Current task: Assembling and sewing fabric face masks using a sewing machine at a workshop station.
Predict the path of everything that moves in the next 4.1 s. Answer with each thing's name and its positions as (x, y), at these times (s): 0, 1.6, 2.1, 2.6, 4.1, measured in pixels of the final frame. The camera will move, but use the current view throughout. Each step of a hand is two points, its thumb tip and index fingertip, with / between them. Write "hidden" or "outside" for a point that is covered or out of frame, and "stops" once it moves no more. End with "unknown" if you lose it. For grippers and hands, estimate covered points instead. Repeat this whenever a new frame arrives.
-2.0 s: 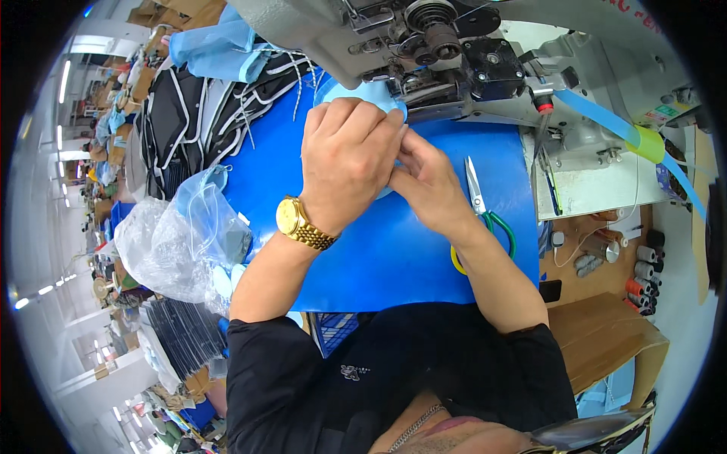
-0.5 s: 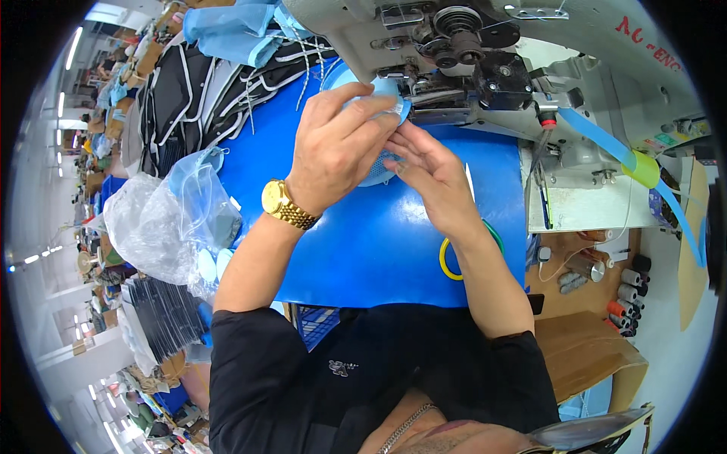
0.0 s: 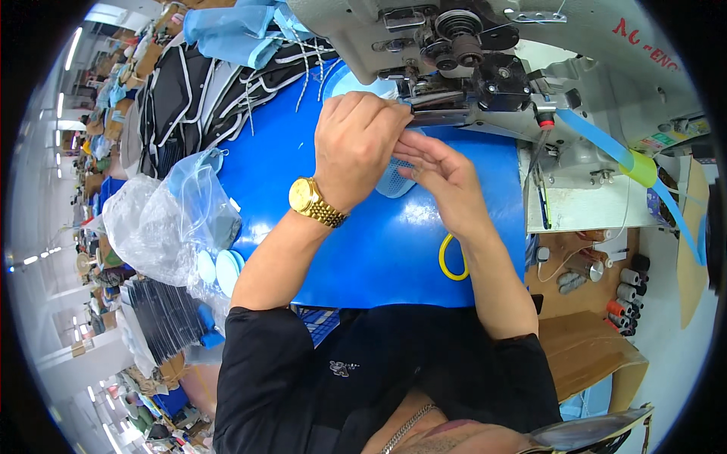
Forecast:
light blue mesh pouch with round base: (377, 127) (388, 122) (399, 112) (405, 109) (382, 216)
left hand: (398, 123)/(404, 113) (402, 122)/(407, 113) (409, 118)/(412, 107) (411, 114)/(415, 106) (342, 181)/(342, 169)

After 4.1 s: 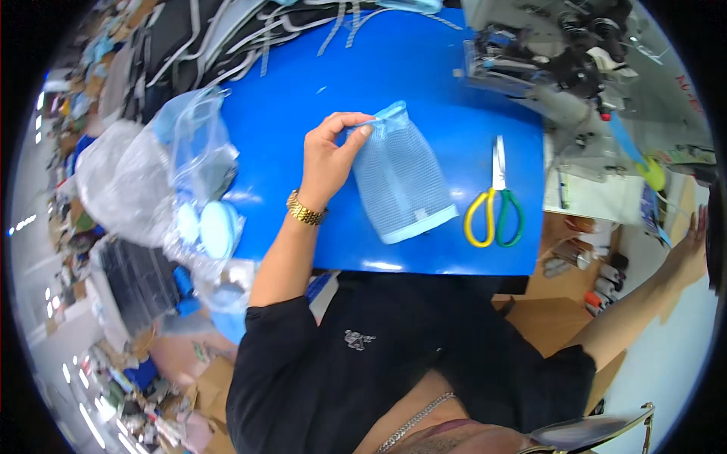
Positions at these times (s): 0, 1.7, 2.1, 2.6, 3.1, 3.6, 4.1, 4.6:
light blue mesh pouch with round base: (400, 176) outside hidden hidden hidden hidden hidden hidden
blue binding tape: (626, 141) (626, 141) (626, 141) (625, 144) (615, 128) (614, 126) (615, 130) (620, 129)
left hand: (373, 130)/(374, 118) (389, 23)/(383, 9) (431, 106)/(428, 96) (468, 54)/(463, 44) (482, 74)/(466, 62) (475, 74)/(464, 67) (467, 73)/(461, 67) (475, 68)/(462, 54)
right hand: (701, 223)/(702, 209) (446, 229)/(446, 221) (483, 214)/(496, 193) (539, 187)/(553, 164) (603, 121)/(620, 104) (593, 108)/(606, 96) (595, 110)/(603, 107) (618, 137)/(636, 123)

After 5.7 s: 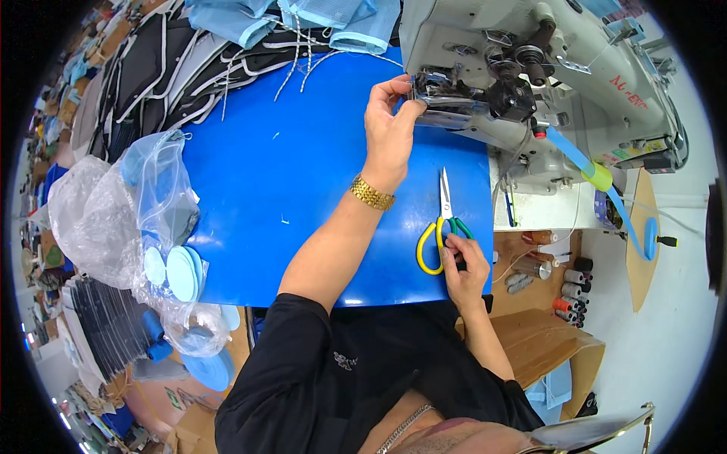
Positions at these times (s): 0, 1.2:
blue binding tape: (569, 151) (589, 180)
right hand: (443, 250)/(450, 237) (462, 285)/(471, 272)

